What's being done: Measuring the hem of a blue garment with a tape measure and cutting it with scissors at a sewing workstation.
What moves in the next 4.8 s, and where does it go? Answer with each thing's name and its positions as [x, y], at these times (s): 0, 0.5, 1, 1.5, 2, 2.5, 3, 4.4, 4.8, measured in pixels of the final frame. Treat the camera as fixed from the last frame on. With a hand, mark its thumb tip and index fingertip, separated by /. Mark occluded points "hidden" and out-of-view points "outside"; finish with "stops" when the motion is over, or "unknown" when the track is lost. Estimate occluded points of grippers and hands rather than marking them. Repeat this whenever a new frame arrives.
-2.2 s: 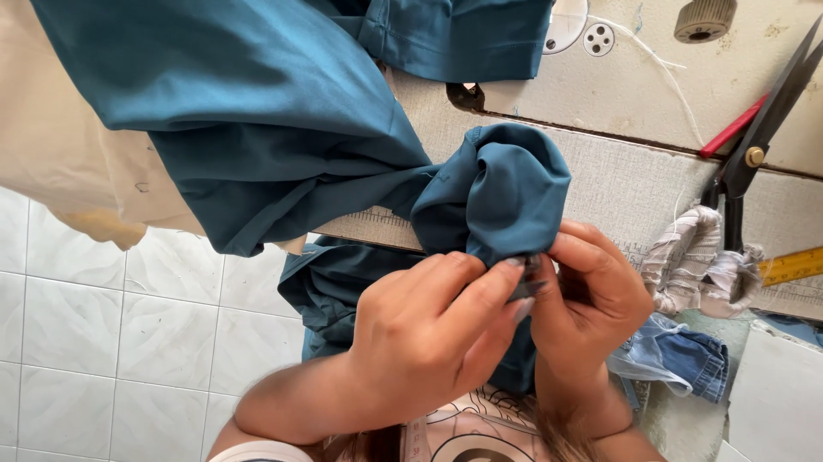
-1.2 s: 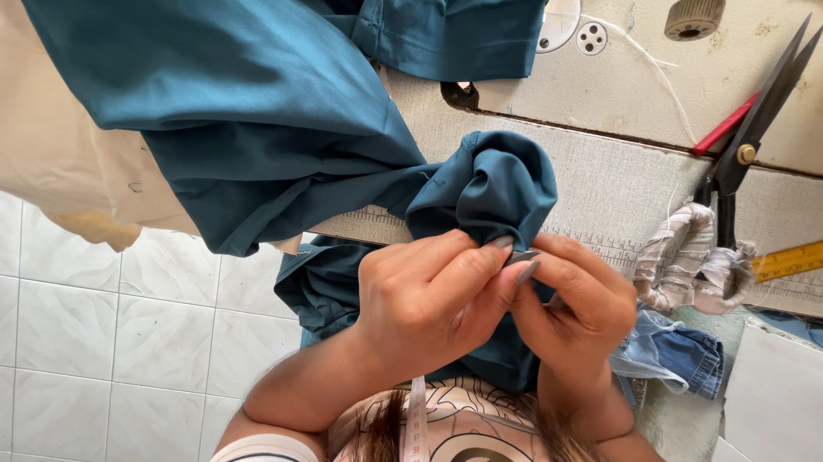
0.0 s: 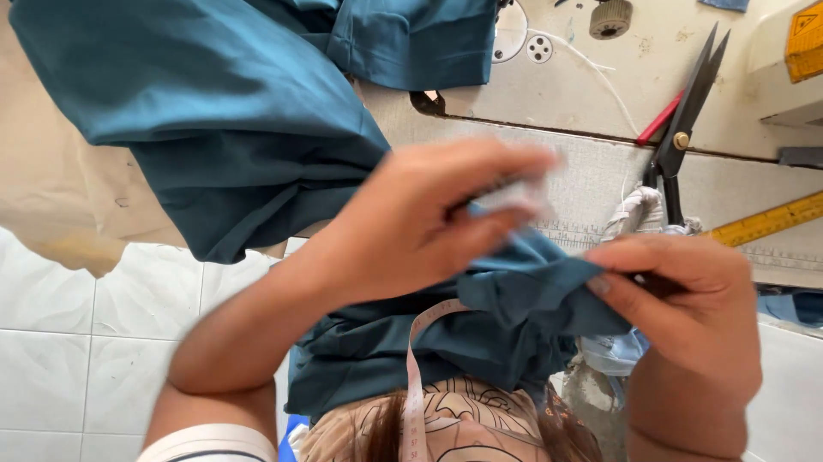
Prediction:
teal blue trousers: [289, 139] [254, 135] [254, 105] [248, 119] [277, 117] [286, 122] [289, 125] [286, 135] [284, 131]
small black thread snips: [469, 208] [431, 183] [366, 118] [409, 37] [456, 120] [474, 200] [479, 218] [481, 226] [485, 230]
left hand: [533, 219]/[552, 166] [503, 247]/[504, 185] [422, 169]/[460, 81] [453, 23]/[421, 32] [487, 122]/[470, 95] [477, 207]/[470, 195] [486, 224]/[477, 223] [485, 236]/[471, 194] [489, 241]/[481, 190]
right hand: [592, 280]/[586, 258] [648, 178]/[656, 163] [620, 235]/[640, 217] [541, 213]/[536, 202] [523, 193]/[515, 166] [532, 217]/[522, 199] [529, 227]/[521, 211] [522, 241]/[523, 220] [504, 260]/[508, 237]

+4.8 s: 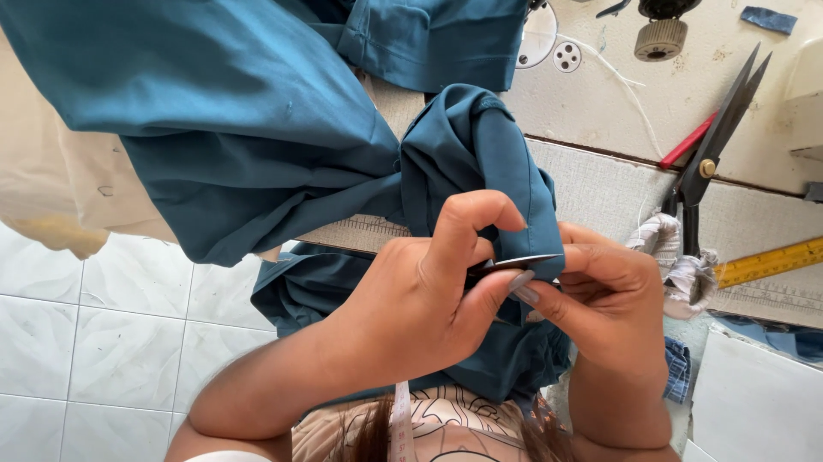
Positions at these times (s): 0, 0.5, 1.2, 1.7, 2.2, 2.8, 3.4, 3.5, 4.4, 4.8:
small black thread snips: [504, 264] [489, 259] [499, 268] [498, 263] [501, 267] [493, 265] [493, 273] [495, 272] [497, 283] [508, 282]
left hand: [507, 276]/[505, 222] [496, 268]/[481, 215] [505, 279]/[498, 226] [506, 274]/[497, 221] [505, 277]/[506, 223] [499, 276]/[494, 222] [495, 282]/[499, 230] [494, 284]/[494, 234] [495, 296]/[496, 244] [512, 292]/[513, 240]
right hand: [519, 292]/[525, 269] [527, 296]/[520, 268] [524, 292]/[525, 278] [533, 290]/[535, 265] [516, 294]/[525, 276] [542, 303]/[534, 265] [544, 279]/[549, 256] [544, 278]/[546, 250] [536, 294]/[544, 260] [525, 299]/[525, 284]

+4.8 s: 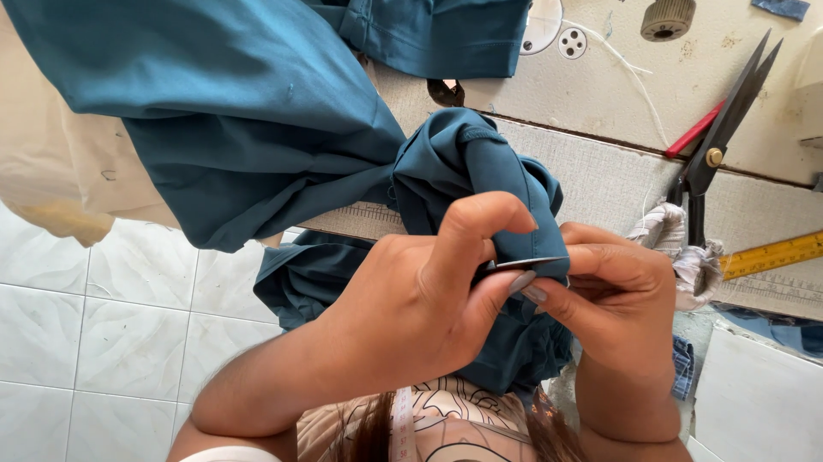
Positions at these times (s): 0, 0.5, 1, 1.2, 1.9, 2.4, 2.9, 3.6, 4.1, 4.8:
small black thread snips: [509, 264] [497, 258] [502, 260] [504, 260] [507, 262] [506, 266] [502, 265] [496, 264] [503, 265] [626, 409]
left hand: [514, 275]/[515, 222] [506, 264]/[485, 217] [502, 272]/[500, 222] [506, 272]/[505, 221] [511, 271]/[489, 224] [506, 276]/[504, 225] [504, 274]/[485, 224] [497, 274]/[496, 220] [508, 276]/[501, 227] [613, 445]/[652, 411]
right hand: [527, 284]/[527, 269] [540, 291]/[534, 274] [534, 273]/[542, 252] [532, 275]/[539, 254] [542, 287]/[545, 271] [531, 271]/[542, 261] [535, 287]/[542, 277] [534, 273]/[543, 258] [527, 273]/[532, 263] [545, 236]/[553, 211]

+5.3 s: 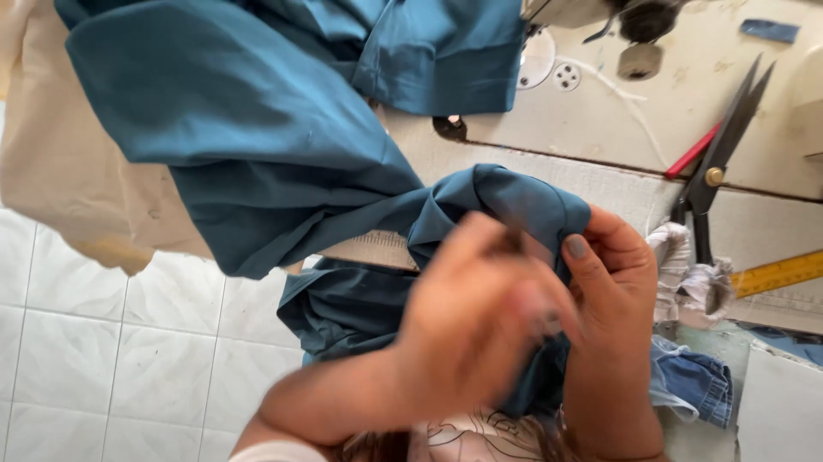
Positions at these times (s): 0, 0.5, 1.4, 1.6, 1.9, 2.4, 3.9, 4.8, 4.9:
small black thread snips: [517, 237] [520, 144] [479, 181] [490, 192] [473, 187] [462, 194] [464, 264] [486, 251] [460, 247]
left hand: [522, 300]/[564, 320] [555, 186]/[523, 180] [495, 216]/[506, 201] [494, 235]/[516, 217] [477, 219]/[500, 207] [494, 236]/[474, 235] [462, 280]/[456, 235] [487, 260]/[476, 244] [476, 257]/[464, 220]
right hand: [569, 241]/[572, 212] [576, 250]/[588, 264] [512, 254]/[561, 286] [503, 260]/[507, 265] [506, 266]/[514, 278] [512, 266]/[522, 282] [480, 245]/[478, 242] [452, 292]/[483, 310] [462, 274]/[477, 291]

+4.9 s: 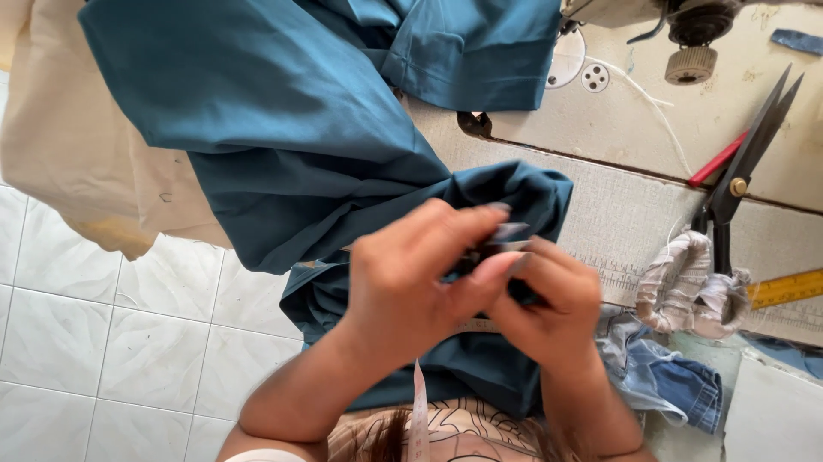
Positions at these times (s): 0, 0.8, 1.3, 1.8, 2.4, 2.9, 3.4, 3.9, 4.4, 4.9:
small black thread snips: [495, 244] [468, 246] [513, 278] [516, 282] [476, 258] [462, 243] [453, 217] [515, 279] [514, 281] [518, 268]
left hand: [513, 254]/[500, 215] [478, 244]/[491, 232] [496, 302]/[503, 262] [511, 296]/[508, 258] [528, 287]/[502, 230] [483, 236]/[480, 229] [464, 213]/[463, 197] [501, 295]/[508, 256] [511, 291]/[511, 257] [520, 273]/[513, 267]
right hand: [486, 271]/[499, 288] [510, 255]/[513, 265] [528, 246]/[533, 250] [534, 264]/[534, 269] [518, 273]/[528, 276] [506, 267]/[513, 266] [524, 275]/[524, 275] [532, 257]/[535, 247] [535, 265]/[528, 253] [528, 261]/[531, 273]

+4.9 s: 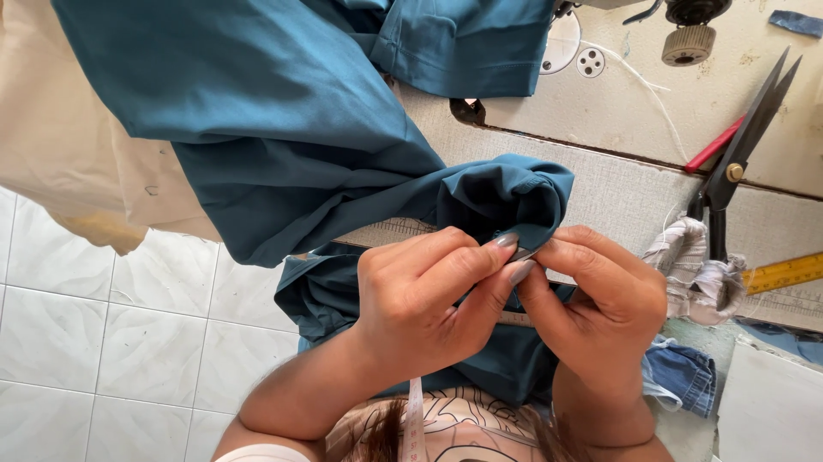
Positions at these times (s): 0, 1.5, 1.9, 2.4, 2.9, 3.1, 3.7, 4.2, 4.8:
teal blue trousers: [316, 139] [243, 19] outside [331, 6] [330, 31] [332, 33] [335, 32] [333, 38] [335, 39]
small black thread snips: [514, 255] [561, 115] [535, 100] [541, 149] [523, 172] [524, 172] [537, 176] [550, 167] [544, 170]
left hand: [516, 261]/[510, 255] [593, 112]/[585, 108] [575, 101]/[562, 96] [543, 173]/[551, 126] [531, 181]/[520, 156] [532, 181]/[521, 159] [545, 183]/[531, 158] [547, 170]/[532, 171] [549, 175]/[523, 181]
right hand: [525, 249]/[528, 261] [572, 175]/[580, 173] [551, 153]/[553, 142] [549, 151]/[546, 150] [544, 164]/[541, 151] [545, 167]/[544, 154] [557, 171]/[551, 170] [557, 171]/[557, 181] [550, 175]/[554, 185]

